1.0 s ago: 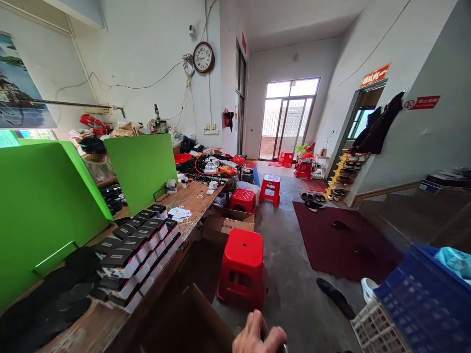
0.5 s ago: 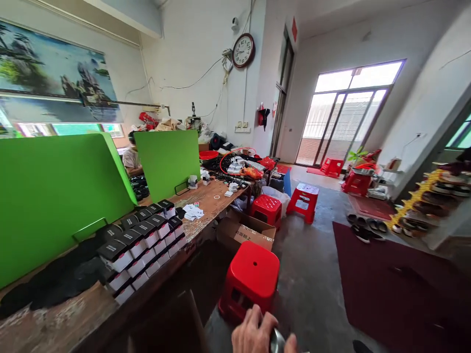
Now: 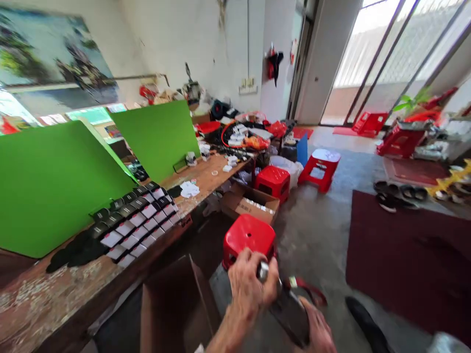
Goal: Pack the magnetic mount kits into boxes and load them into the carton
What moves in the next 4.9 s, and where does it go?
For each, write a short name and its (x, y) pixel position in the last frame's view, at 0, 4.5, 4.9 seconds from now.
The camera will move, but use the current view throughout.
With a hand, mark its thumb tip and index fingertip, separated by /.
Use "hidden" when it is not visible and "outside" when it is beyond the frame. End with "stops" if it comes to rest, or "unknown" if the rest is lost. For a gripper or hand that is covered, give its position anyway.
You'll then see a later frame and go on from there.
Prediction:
steel thermos flask: (288, 312) (217, 152) (217, 152)
steel thermos cup lid: (263, 271) (205, 162) (205, 161)
left hand: (269, 262)/(268, 267) (202, 160)/(204, 161) (201, 159)/(203, 161)
right hand: (288, 319)/(294, 294) (219, 150)/(217, 148) (219, 150)/(217, 147)

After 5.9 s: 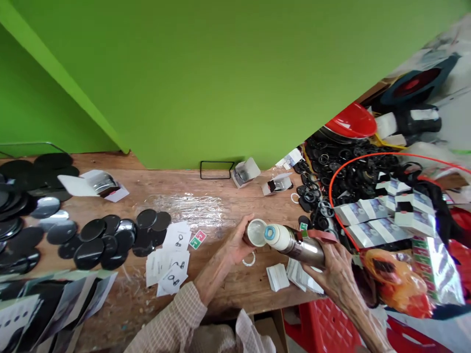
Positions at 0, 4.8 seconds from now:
steel thermos flask: (303, 248) (273, 218)
right hand: (305, 256)/(310, 238) (201, 271)/(207, 271)

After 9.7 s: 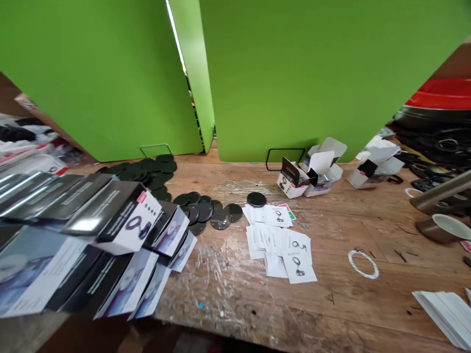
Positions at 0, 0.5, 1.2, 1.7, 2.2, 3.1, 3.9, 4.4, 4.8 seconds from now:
small mount kit box: (292, 179) (292, 179) (292, 179) (292, 179) (292, 179) (290, 181) (253, 283) (253, 282) (252, 277)
black round disc: (256, 199) (256, 199) (256, 199) (256, 198) (255, 193) (385, 279) hidden hidden hidden
white instruction leaflet: (300, 267) (300, 267) (300, 267) (297, 263) (299, 218) (429, 290) hidden hidden hidden

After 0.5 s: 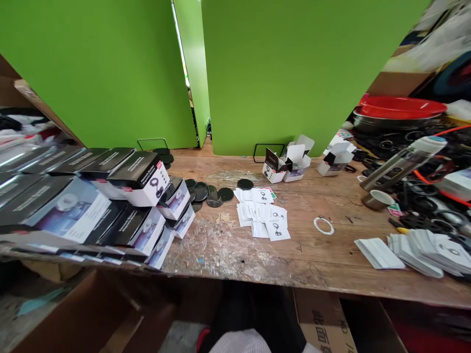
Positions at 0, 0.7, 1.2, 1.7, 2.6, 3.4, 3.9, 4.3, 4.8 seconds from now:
small mount kit box: (274, 168) (274, 168) (274, 168) (274, 168) (272, 167) (242, 240) (242, 241) (242, 237) (247, 240)
black round disc: (245, 183) (245, 183) (245, 183) (244, 175) (334, 227) hidden hidden hidden hidden
white instruction leaflet: (277, 230) (277, 230) (277, 229) (277, 191) (357, 228) hidden hidden hidden hidden

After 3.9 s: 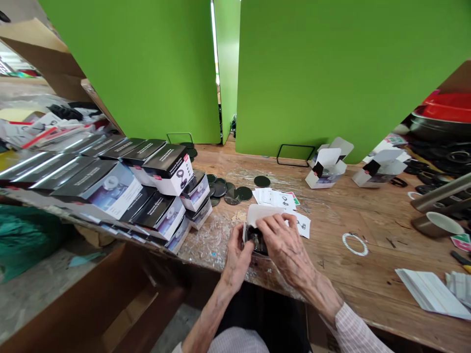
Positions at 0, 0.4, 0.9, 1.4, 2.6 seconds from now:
small mount kit box: (258, 241) (257, 238) (263, 241) (259, 241) (111, 209)
left hand: (253, 239)/(250, 225) (253, 238)/(249, 224) (251, 240)/(255, 230) (254, 251)/(259, 235) (88, 234)/(66, 220)
right hand: (264, 236)/(253, 232) (263, 244)/(254, 237) (275, 237)/(277, 219) (273, 256)/(263, 236) unknown

